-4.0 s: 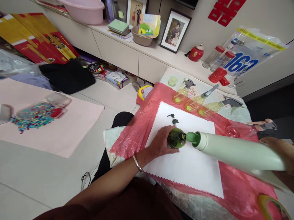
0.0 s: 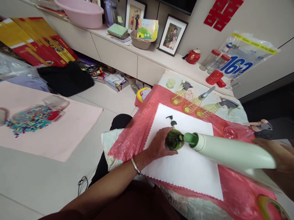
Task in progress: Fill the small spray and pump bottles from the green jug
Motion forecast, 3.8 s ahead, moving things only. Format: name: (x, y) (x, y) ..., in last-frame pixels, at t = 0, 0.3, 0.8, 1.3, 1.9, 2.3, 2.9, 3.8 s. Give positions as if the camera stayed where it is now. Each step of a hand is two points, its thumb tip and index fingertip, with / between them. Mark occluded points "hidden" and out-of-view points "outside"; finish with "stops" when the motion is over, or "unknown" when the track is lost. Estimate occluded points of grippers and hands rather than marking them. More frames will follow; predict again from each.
pale green detergent jug: hidden (244, 145) (215, 123) (220, 126) stops
dark green round bottle: (174, 140) (172, 139) (171, 138) (169, 136) (165, 134) (164, 135) (165, 137) (164, 138)
black pump head: (172, 121) (172, 121) (172, 121) (172, 121) (170, 120) (187, 137) (217, 174) outside
left hand: (179, 156)/(173, 128) (174, 151)/(170, 127) (175, 150)/(168, 126) (174, 147)/(165, 125) (173, 144)/(161, 124) (169, 145)/(162, 125) (169, 145)/(162, 125) (166, 146)/(162, 126)

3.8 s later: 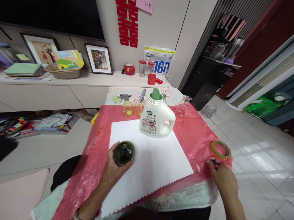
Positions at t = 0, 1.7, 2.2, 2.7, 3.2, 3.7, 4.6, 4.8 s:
dark green round bottle: (124, 153) (137, 148) stops
black pump head: (215, 163) hidden (137, 138) (136, 142) (137, 138) (139, 139) (136, 142) (138, 142)
left hand: (129, 159)/(118, 143) (144, 159)/(132, 137) stops

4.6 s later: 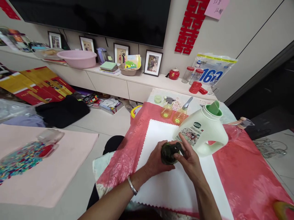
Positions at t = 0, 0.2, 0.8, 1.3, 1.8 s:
dark green round bottle: (169, 154) (169, 154) (168, 154) (195, 165) (238, 153)
black pump head: (175, 149) (175, 149) (174, 148) (214, 163) (262, 150)
left hand: (174, 170)/(167, 142) (174, 169)/(166, 142) (171, 165)/(166, 141) (174, 177)/(165, 141) (171, 161)/(169, 145)
right hand: (174, 152)/(178, 134) (172, 152)/(177, 135) (173, 152)/(172, 147) (208, 165)/(210, 160) (253, 145)/(258, 151)

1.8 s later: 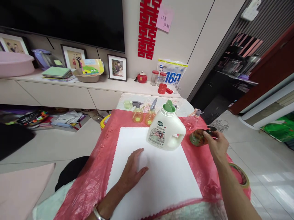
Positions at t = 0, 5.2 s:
dark green round bottle: (198, 137) (174, 145)
black pump head: (210, 131) (178, 139)
right hand: (205, 128)/(209, 132) (141, 129)/(150, 123)

